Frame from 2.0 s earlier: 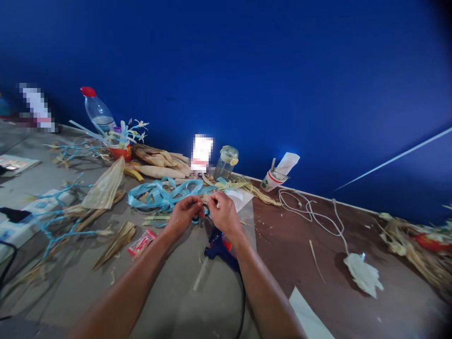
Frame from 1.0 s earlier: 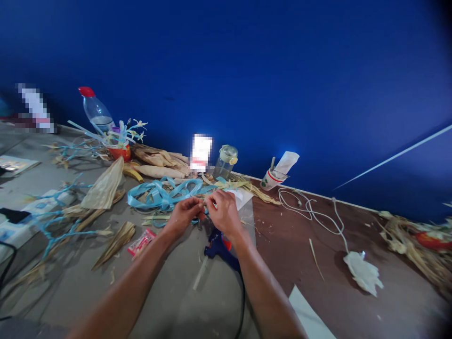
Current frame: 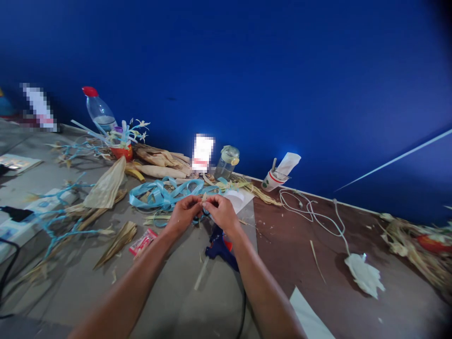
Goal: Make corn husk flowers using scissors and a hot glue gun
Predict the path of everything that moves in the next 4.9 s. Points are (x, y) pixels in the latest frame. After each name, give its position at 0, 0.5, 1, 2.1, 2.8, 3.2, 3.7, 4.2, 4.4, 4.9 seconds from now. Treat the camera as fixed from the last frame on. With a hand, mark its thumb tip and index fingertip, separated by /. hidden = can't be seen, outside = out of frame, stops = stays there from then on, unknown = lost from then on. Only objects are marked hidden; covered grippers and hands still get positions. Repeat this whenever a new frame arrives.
right hand: (204, 202)/(206, 206) (208, 200)/(206, 204) (206, 202)/(202, 205) (212, 195)/(212, 199) (206, 199)/(209, 203) (206, 200)/(207, 202) (204, 200)/(207, 204) (205, 200)/(208, 204) (208, 199)/(211, 201) (211, 197)/(212, 201)

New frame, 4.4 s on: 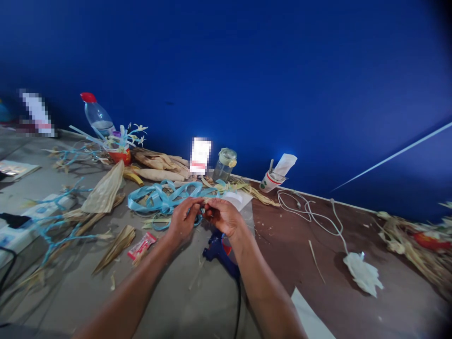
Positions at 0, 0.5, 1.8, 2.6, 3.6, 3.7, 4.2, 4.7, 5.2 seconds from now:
blue hot glue gun: (217, 250) (217, 250) (217, 250) (217, 250) (215, 248) (216, 248) (222, 231) (207, 222) (209, 222)
small corn husk flower piece: (203, 202) (205, 201) (202, 201) (203, 202) (192, 199) (193, 199) (195, 199) stops
left hand: (200, 204)/(204, 202) (204, 205)/(204, 205) (200, 203)/(200, 202) (204, 206)/(205, 201) (194, 198)/(193, 194) (194, 198)/(193, 194) (196, 200)/(195, 195) (195, 201)/(196, 197) (197, 202)/(198, 198)
right hand: (206, 201)/(210, 204) (209, 199)/(211, 203) (202, 203)/(204, 206) (203, 202)/(204, 207) (219, 262)/(222, 248) (220, 261)/(221, 248) (223, 245)/(217, 235) (204, 233)/(210, 233) (205, 230)/(210, 231)

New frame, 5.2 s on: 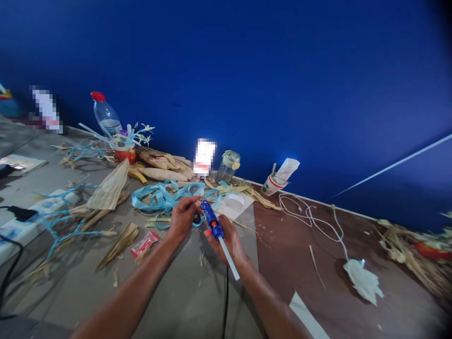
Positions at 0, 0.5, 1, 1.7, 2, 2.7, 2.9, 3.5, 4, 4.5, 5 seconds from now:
right hand: (208, 230)/(212, 232) (207, 231)/(212, 234) (208, 231)/(211, 233) (210, 233)/(209, 231) (209, 233)/(208, 231) (209, 232)/(210, 232) (208, 232)/(210, 232) (208, 232)/(212, 232) (207, 232)/(210, 232) (207, 233)/(210, 233) (214, 239)/(216, 234)

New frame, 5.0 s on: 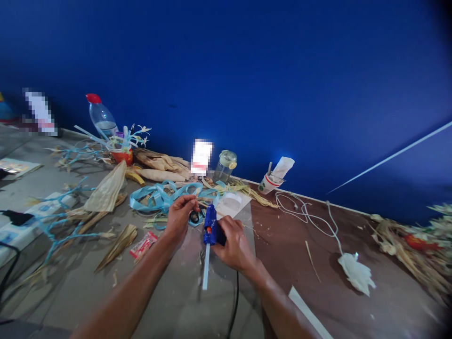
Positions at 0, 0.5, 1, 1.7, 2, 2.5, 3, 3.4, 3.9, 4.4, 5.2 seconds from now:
blue hot glue gun: (213, 228) (219, 250) stops
small corn husk flower piece: (196, 200) (199, 202) (205, 202) stops
left hand: (197, 200)/(195, 198) (200, 202)/(199, 201) (206, 205)/(205, 205) (209, 210)/(207, 210) (211, 209)/(207, 211) (207, 205)/(204, 208) (211, 208)/(206, 212) (209, 209)/(207, 213) (206, 206)/(203, 210) (210, 208)/(208, 212) (211, 208)/(209, 213)
right hand: (212, 238)/(214, 233) (226, 239)/(221, 232) (207, 203)/(206, 204) (207, 207)/(208, 209) (210, 205)/(211, 209) (208, 207)/(208, 202) (208, 205)/(209, 207) (208, 204)/(207, 211) (206, 205)/(207, 204) (209, 205)/(210, 209) (209, 205)/(209, 211)

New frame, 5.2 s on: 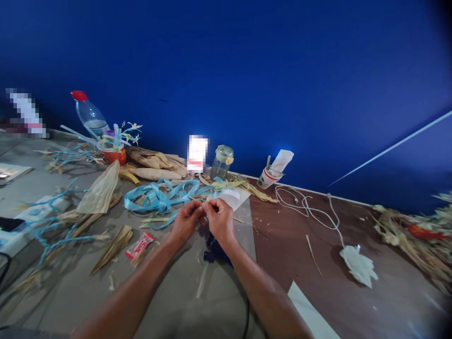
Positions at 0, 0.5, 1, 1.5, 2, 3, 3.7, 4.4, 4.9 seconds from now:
small corn husk flower piece: (203, 202) (203, 202) (203, 204) (191, 198) (160, 183) (154, 184) (147, 182) (172, 187) (175, 188)
left hand: (207, 206)/(205, 211) (208, 207)/(205, 210) (208, 207)/(205, 211) (193, 198)/(191, 200) (166, 188)/(165, 190) (158, 186)/(157, 189) (154, 181)/(154, 185) (177, 187)/(177, 190) (180, 190)/(180, 193)
right hand: (205, 202)/(205, 209) (206, 203)/(206, 209) (206, 202)/(206, 209) (212, 201)/(210, 195) (208, 199)/(205, 200) (174, 212)/(164, 200) (223, 173)/(221, 172) (203, 191)/(200, 187) (193, 213)/(193, 211)

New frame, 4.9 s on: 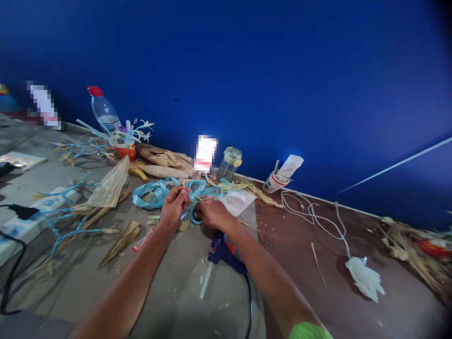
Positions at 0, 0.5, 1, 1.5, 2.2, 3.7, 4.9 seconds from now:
small corn husk flower piece: (184, 186) (182, 186) (175, 187) (176, 187) (178, 188) (199, 197) (205, 200)
black-handled scissors: (198, 212) (198, 203) (200, 198) (205, 194) stops
left hand: (189, 189)/(188, 192) (185, 188)/(185, 191) (180, 185)/(180, 190) (182, 186)/(181, 190) (183, 187)/(183, 190) (203, 200)/(201, 203) (207, 202)/(203, 205)
right hand: (199, 212)/(198, 210) (200, 204)/(203, 206) (203, 198)/(200, 199) (207, 195)/(202, 188) (196, 206)/(194, 208) (208, 210)/(209, 214) (209, 205)/(209, 201)

